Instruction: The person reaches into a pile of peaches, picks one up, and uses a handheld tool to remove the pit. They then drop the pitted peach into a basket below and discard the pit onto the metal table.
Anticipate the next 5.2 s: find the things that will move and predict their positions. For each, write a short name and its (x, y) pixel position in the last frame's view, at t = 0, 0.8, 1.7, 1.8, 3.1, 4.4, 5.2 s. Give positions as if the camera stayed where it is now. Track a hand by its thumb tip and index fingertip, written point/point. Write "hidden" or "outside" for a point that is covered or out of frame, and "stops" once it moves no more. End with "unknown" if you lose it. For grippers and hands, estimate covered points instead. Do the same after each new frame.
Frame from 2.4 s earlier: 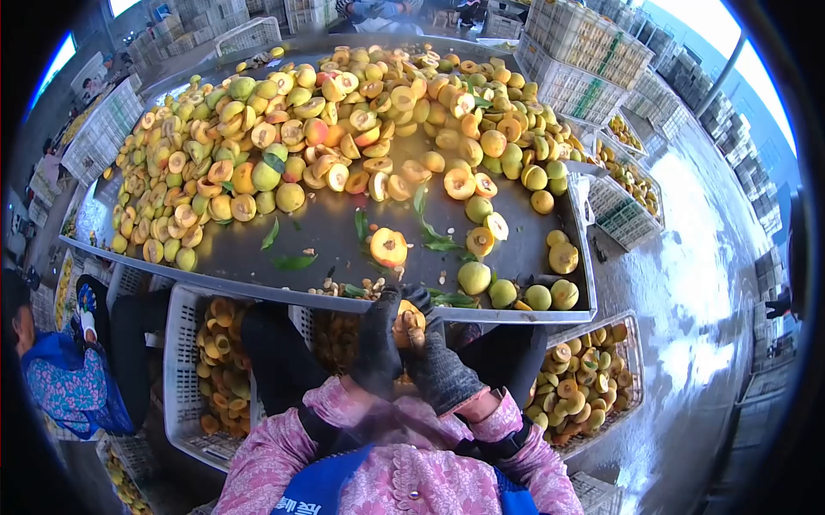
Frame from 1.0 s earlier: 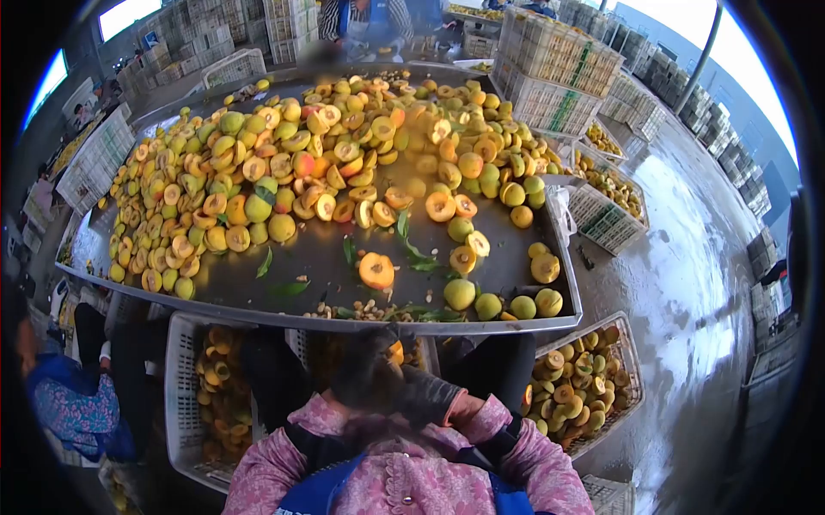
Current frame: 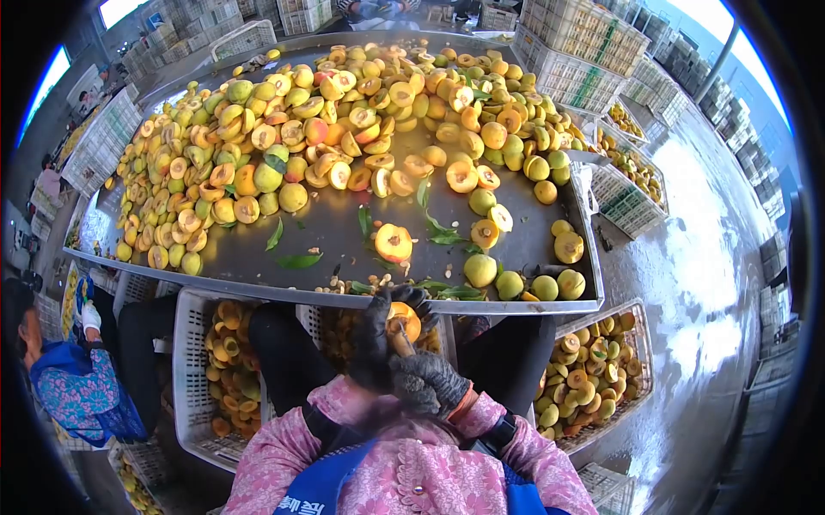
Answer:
wooden-handled pitting tool: (401, 342) (395, 356) (447, 316) (451, 302) (415, 330) (391, 327) (382, 346)
yellow peach half: (404, 322) (232, 344) hidden hidden hidden hidden hidden
yellow peach half: (380, 183) (380, 183) (388, 209) (392, 226) (390, 316) (379, 313) (375, 333)
left hand: (399, 314)/(398, 290) (227, 323)/(226, 313) (385, 210)/(388, 191) (391, 227)/(398, 208) (392, 307)/(404, 288) (384, 311)/(385, 290) (372, 325)/(381, 316)
right hand: (405, 360)/(398, 367) (396, 392)/(393, 382) (434, 343)/(429, 326) (433, 330)/(430, 313) (408, 357)/(406, 334) (387, 361)/(381, 310) (383, 376)/(382, 371)

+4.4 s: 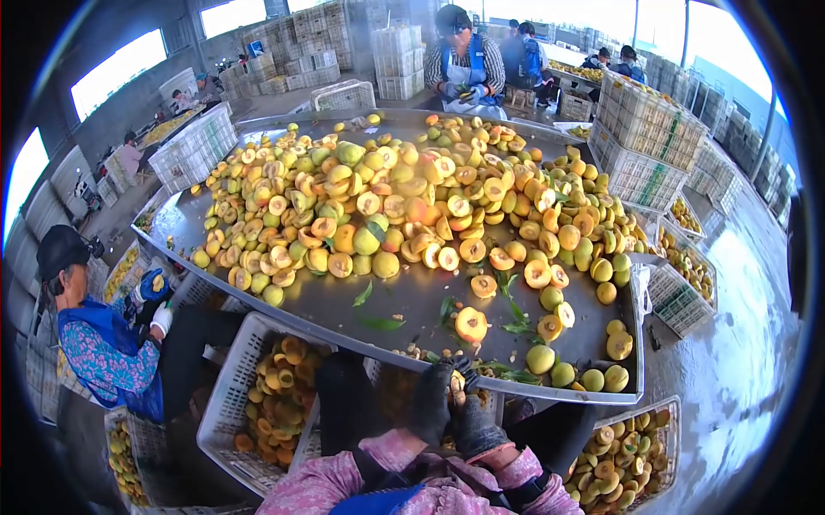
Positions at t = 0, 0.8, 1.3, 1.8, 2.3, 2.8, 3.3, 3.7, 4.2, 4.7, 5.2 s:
wooden-handled pitting tool: (458, 394) (445, 410) (441, 414) (436, 417) (458, 418) (466, 426) (496, 424) (520, 374) (501, 379) (468, 405) (474, 406)
yellow peach half: (456, 380) (444, 397) (442, 401) (440, 404) (423, 395) hidden hidden hidden hidden hidden hidden
yellow peach half: (483, 286) (483, 286) (483, 286) (483, 286) (483, 286) (483, 286) (495, 296) (482, 346) (477, 399) (471, 391) (459, 391)
left hand: (459, 380)/(463, 363) (442, 390)/(451, 384) (448, 393)/(458, 389) (439, 389)/(454, 393) (432, 392)/(429, 371) (401, 321)/(397, 308) (503, 292)/(500, 287) (480, 337)/(488, 334) (484, 389)/(494, 375) (471, 387)/(475, 372) (454, 371)/(474, 366)
right hand: (446, 423)/(454, 379) (440, 434)/(439, 430) (434, 441)/(431, 430) (436, 457)/(424, 440) (449, 445)/(447, 434) (461, 449)/(466, 438) (487, 437)/(489, 423) (503, 393)/(500, 385) (481, 392)/(489, 382) (459, 414)/(462, 390) (466, 429)/(464, 418)

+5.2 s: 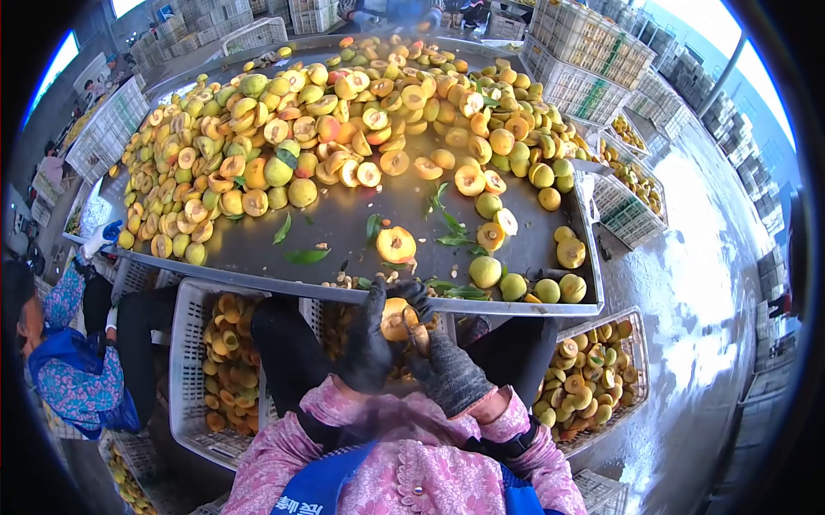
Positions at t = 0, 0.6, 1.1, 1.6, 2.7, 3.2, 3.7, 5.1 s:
wooden-handled pitting tool: (418, 333) (408, 335) (399, 334) (395, 364) hidden (439, 352) (450, 323) (414, 343)
yellow peach half: (397, 319) (400, 322) (396, 322) (397, 344) hidden hidden hidden hidden
yellow peach half: (469, 180) (469, 180) (469, 180) (469, 180) (475, 179) (456, 198) (414, 286) (415, 320)
left hand: (385, 296)/(408, 287) (383, 296)/(410, 298) (390, 294)/(404, 305) (398, 321)/(403, 308) (476, 171)/(470, 151) (467, 199)/(467, 187) (408, 264)/(422, 247) (413, 305)/(420, 300)
right hand: (414, 361)/(410, 349) (403, 362)/(395, 323) (393, 368)/(386, 361) (392, 384)/(382, 378) (425, 375)/(423, 364) (435, 369)/(429, 361) (452, 360)/(437, 342) (412, 362)/(404, 365)

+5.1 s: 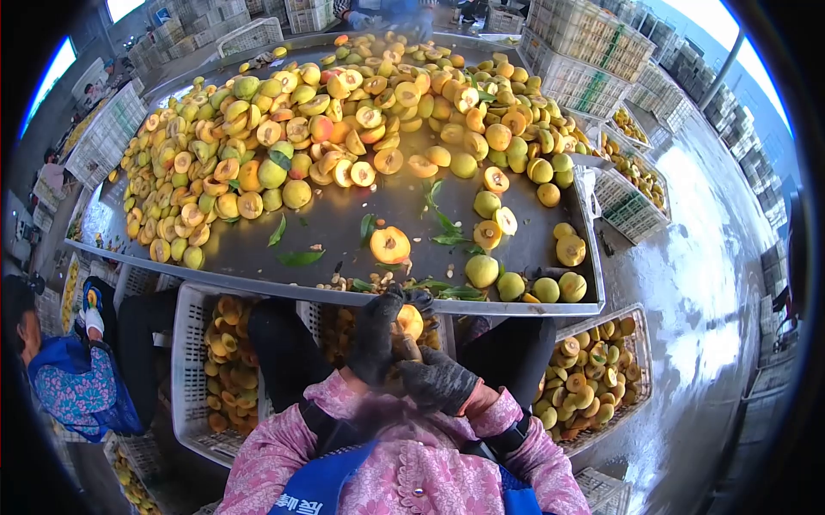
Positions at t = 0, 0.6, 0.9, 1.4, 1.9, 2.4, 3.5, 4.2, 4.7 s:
wooden-handled pitting tool: (406, 346) (403, 352) (396, 360) (399, 362) (429, 359) (446, 331) (419, 332) (410, 346) (415, 355)
yellow peach half: (407, 323) (405, 334) (389, 329) hidden hidden hidden hidden hidden hidden
yellow peach half: (487, 233) (487, 233) (487, 233) (487, 233) (497, 237) (418, 287) (411, 314) (408, 325) (320, 326)
left hand: (403, 309)/(411, 303) (390, 303)/(416, 304) (388, 322)/(387, 296) (243, 292)/(239, 282) (504, 236)/(494, 223) (425, 258)/(445, 254) (392, 284)/(421, 281) (397, 301)/(410, 295) (333, 322)/(318, 303)
right hand: (404, 366)/(396, 368) (404, 377)/(396, 378) (405, 381)/(390, 374) (399, 383)/(402, 365) (425, 382)/(425, 367) (445, 370)/(436, 359) (409, 356)/(409, 332) (414, 370)/(405, 366) (423, 391)/(413, 388)

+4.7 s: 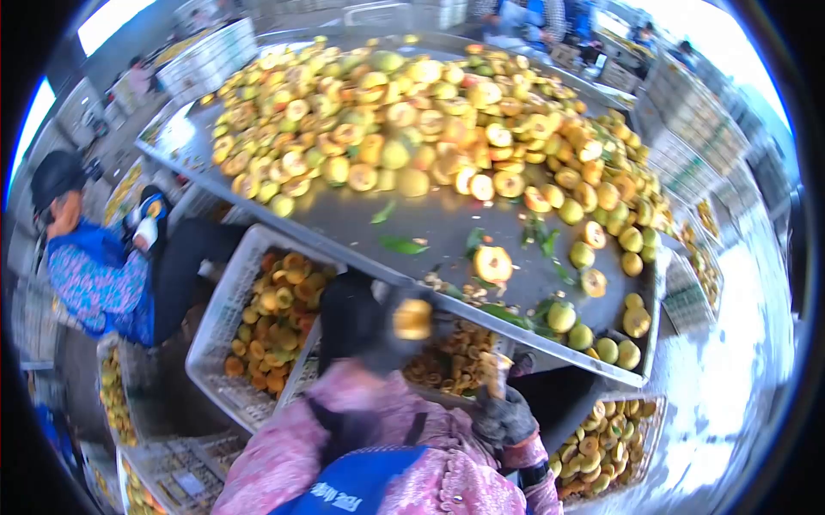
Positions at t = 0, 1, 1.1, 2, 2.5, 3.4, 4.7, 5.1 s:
wooden-handled pitting tool: (495, 373) hidden hidden (530, 343) (518, 374) (498, 367) (482, 367) (475, 366)
green-skinned peach half: (561, 317) (569, 319) (572, 305) (506, 347) (494, 342) (494, 352) (490, 346) (381, 315)
left hand: (431, 320)/(423, 297) (569, 327)/(581, 309) (574, 318)/(581, 303) (518, 361)/(534, 324) (515, 345)/(518, 321) (493, 329)/(513, 320) (490, 337)/(502, 323) (405, 317)/(402, 289)
right hand: (492, 409)/(481, 404) (465, 394)/(466, 388) (471, 392)/(472, 387) (514, 361)/(527, 337) (502, 394)/(504, 376) (478, 391)/(490, 355) (474, 384)/(467, 385) (465, 390)/(456, 381)

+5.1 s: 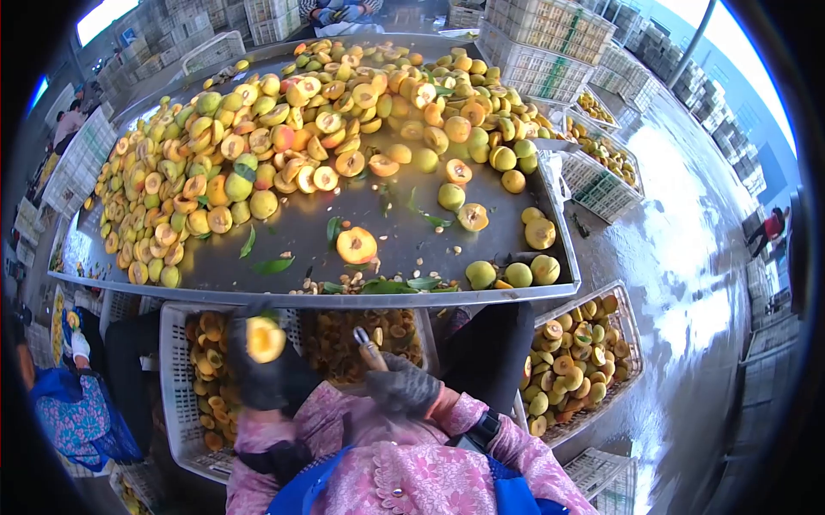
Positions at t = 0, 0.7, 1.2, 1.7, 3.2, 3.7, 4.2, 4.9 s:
wooden-handled pitting tool: (369, 350) (418, 351) (429, 349) (468, 311) (399, 335) (390, 335) (384, 335) (381, 353)
pale yellow peach half: (473, 216) (473, 216) (480, 227) (442, 274) (390, 321) (383, 316) (377, 316) (377, 332)
left hand: (280, 332)/(266, 308) (443, 211)/(443, 186) (487, 234)/(494, 211) (448, 280)/(454, 251) (378, 302)/(396, 293) (374, 300)/(391, 296) (365, 299)/(387, 293) (368, 316)/(385, 316)
right hand: (369, 377)/(360, 371) (414, 370)/(409, 363) (422, 366)/(412, 356) (456, 329)/(446, 306) (395, 367)/(385, 329) (389, 367)/(381, 322) (377, 364)/(367, 328) (383, 383)/(375, 376)

